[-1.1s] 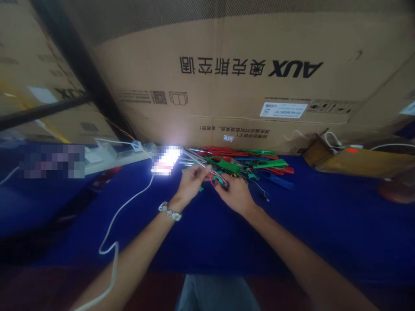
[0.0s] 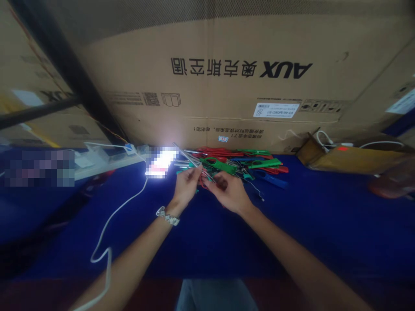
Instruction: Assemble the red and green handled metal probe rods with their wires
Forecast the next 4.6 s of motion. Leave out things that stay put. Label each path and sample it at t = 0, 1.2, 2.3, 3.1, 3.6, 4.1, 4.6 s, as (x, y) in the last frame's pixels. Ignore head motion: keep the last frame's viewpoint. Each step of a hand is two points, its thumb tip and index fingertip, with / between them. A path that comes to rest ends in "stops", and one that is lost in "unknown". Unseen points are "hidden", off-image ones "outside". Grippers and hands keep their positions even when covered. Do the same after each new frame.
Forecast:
red handle cover half: hidden (213, 154) (212, 177) (210, 175) (212, 175) stops
metal probe rod with wires: (187, 156) (188, 161) (179, 163) (179, 160) (181, 160) (186, 160) (183, 158)
left hand: (206, 166)/(207, 175) (203, 165)/(204, 173) (190, 160)/(194, 165) (191, 159)/(194, 163) (194, 161)/(197, 163) (198, 162)/(202, 164) (197, 162)/(197, 163)
right hand: (207, 182)/(213, 183) (223, 156)/(219, 154) (215, 183)/(212, 170) (217, 182)/(213, 169) (216, 180)/(216, 168) (210, 184)/(211, 168) (211, 183)/(212, 169)

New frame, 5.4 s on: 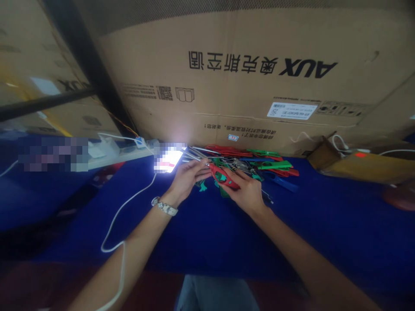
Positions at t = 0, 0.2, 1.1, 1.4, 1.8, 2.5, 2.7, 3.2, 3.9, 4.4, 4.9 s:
red handle shell half with mechanism: (224, 179) (223, 179) (222, 178) (223, 177) (227, 177) (223, 180) (223, 175) (217, 176) (214, 168) (220, 170) (224, 173)
red handle cover half: (224, 176) (223, 177) (222, 176) (223, 176) (227, 176) (223, 178) (222, 173) (215, 175) (212, 166) (218, 169) (222, 172)
metal probe rod with wires: (197, 155) (196, 155) (197, 155) (196, 154) (199, 156) (196, 149) (193, 145) (190, 141) (208, 129) (236, 139) (246, 145)
left hand: (209, 160)/(209, 163) (209, 160)/(209, 164) (211, 162)/(212, 164) (211, 161)/(209, 164) (214, 167)/(213, 162) (215, 164)/(213, 165) (218, 165)/(220, 162) (210, 157)/(214, 162) (226, 172)/(223, 171) (220, 180)/(225, 178) (221, 185)/(227, 182)
right hand: (221, 182)/(222, 167) (220, 183)/(222, 167) (218, 183)/(221, 167) (220, 181)/(222, 166) (225, 178)/(226, 165) (223, 179)/(221, 182) (221, 178)/(221, 180) (217, 185)/(218, 181) (216, 194)/(218, 179) (225, 174)/(224, 169) (225, 174)/(223, 171)

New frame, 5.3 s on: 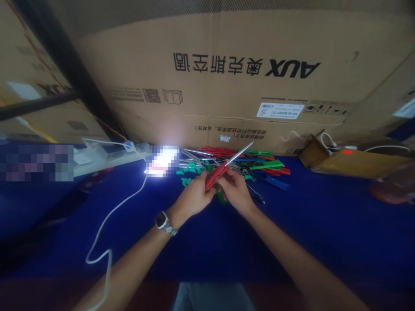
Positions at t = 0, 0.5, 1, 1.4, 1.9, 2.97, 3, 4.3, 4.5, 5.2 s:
red handle shell half with mechanism: (217, 176) (217, 180) (216, 176) (214, 178) (212, 178) (218, 176) (218, 176) (220, 174) (219, 174) (207, 192)
red handle cover half: (215, 175) (215, 178) (215, 175) (213, 177) (211, 178) (217, 175) (217, 174) (218, 173) (218, 173) (204, 193)
metal probe rod with wires: (239, 154) (246, 150) (245, 151) (246, 156) (249, 157) (245, 156) (245, 156) (249, 150) (246, 150) (241, 150)
left hand: (213, 188)/(216, 180) (210, 187)/(218, 172) (214, 182)/(211, 182) (213, 182)/(211, 183) (214, 182)/(211, 184) (210, 184)/(215, 169) (211, 184)/(215, 170) (217, 180)/(216, 186) (217, 179)/(216, 189) (213, 174)/(208, 200)
right hand: (214, 176)/(213, 175) (232, 160)/(226, 164) (226, 166)/(222, 166) (222, 173)/(219, 170) (223, 171)/(221, 169) (210, 181)/(218, 175) (209, 182)/(218, 175) (219, 172)/(221, 174) (217, 171)/(220, 174) (223, 167)/(217, 166)

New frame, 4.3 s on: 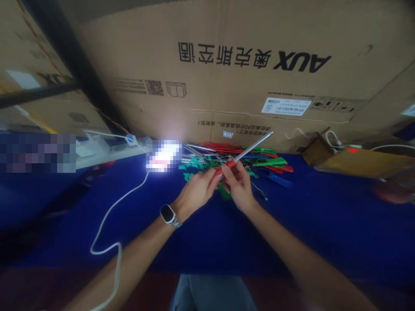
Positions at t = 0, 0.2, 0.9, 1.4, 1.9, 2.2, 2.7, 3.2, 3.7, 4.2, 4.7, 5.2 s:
red handle shell half with mechanism: (223, 169) (223, 169) (211, 187) (209, 187) (212, 183) (208, 177) (215, 173) (216, 173) (215, 174) (227, 178) (231, 172) (228, 168)
red handle cover half: (222, 168) (221, 168) (208, 188) (205, 187) (209, 184) (206, 179) (213, 176) (213, 176) (212, 176) (204, 186) (204, 200) (204, 200)
metal probe rod with wires: (254, 146) (251, 146) (246, 145) (250, 147) (242, 141) (218, 132) (216, 149) (213, 152) (206, 156) (220, 160) (244, 196) (244, 195)
left hand: (220, 176)/(219, 181) (220, 174)/(219, 184) (217, 169)/(211, 195) (214, 171)/(210, 193) (220, 173)/(217, 178) (217, 165)/(214, 166) (217, 167)/(221, 165) (215, 167)/(212, 168) (211, 167)/(206, 167) (209, 171)/(202, 173) (206, 167)/(206, 164) (205, 171)/(208, 150)
right hand: (223, 167)/(224, 170) (221, 167)/(224, 169) (227, 163)/(221, 161) (232, 158)/(228, 163) (217, 170)/(218, 167) (212, 178)/(214, 168) (213, 178)/(212, 169) (216, 185)/(212, 168) (218, 182)/(212, 168) (225, 179)/(218, 168) (228, 168)/(224, 163) (229, 169)/(226, 166)

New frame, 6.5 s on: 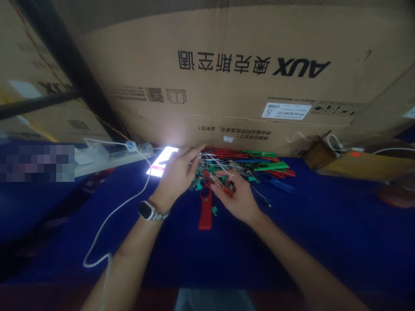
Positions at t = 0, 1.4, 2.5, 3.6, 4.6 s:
red handle shell half with mechanism: (219, 185) (222, 197) stops
metal probe rod with wires: (214, 162) (205, 165) (184, 168) (197, 174) (196, 159)
left hand: (200, 156)/(207, 146) (200, 167)/(189, 178) (204, 168)/(213, 161) (213, 183)/(215, 183) (210, 172)/(210, 172)
right hand: (214, 186)/(215, 176) (225, 179)/(226, 181) (214, 184)/(215, 177) (219, 187)/(218, 186) (217, 191)/(217, 187)

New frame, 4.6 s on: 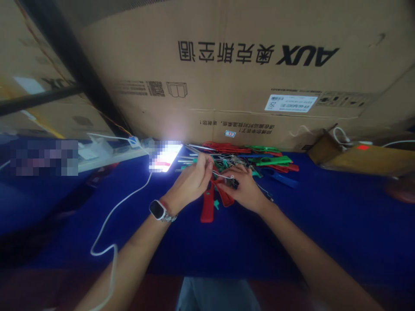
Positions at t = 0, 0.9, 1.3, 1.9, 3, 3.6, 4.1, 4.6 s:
red handle shell half with mechanism: (224, 193) (224, 188) (221, 181) (218, 174) stops
metal probe rod with wires: (198, 153) (195, 151) (191, 150) (187, 159) (193, 156) (191, 155) (192, 153) (191, 149)
left hand: (211, 165)/(212, 165) (204, 163)/(205, 164) (200, 159)/(205, 160) (199, 163)/(199, 170) (198, 157)/(198, 164) (199, 162)/(197, 165) (203, 158)/(200, 168) (199, 156)/(199, 158)
right hand: (219, 184)/(219, 181) (222, 188)/(227, 190) (219, 179)/(224, 183) (224, 172)/(224, 169) (230, 164)/(233, 166) (229, 168)/(229, 166) stops

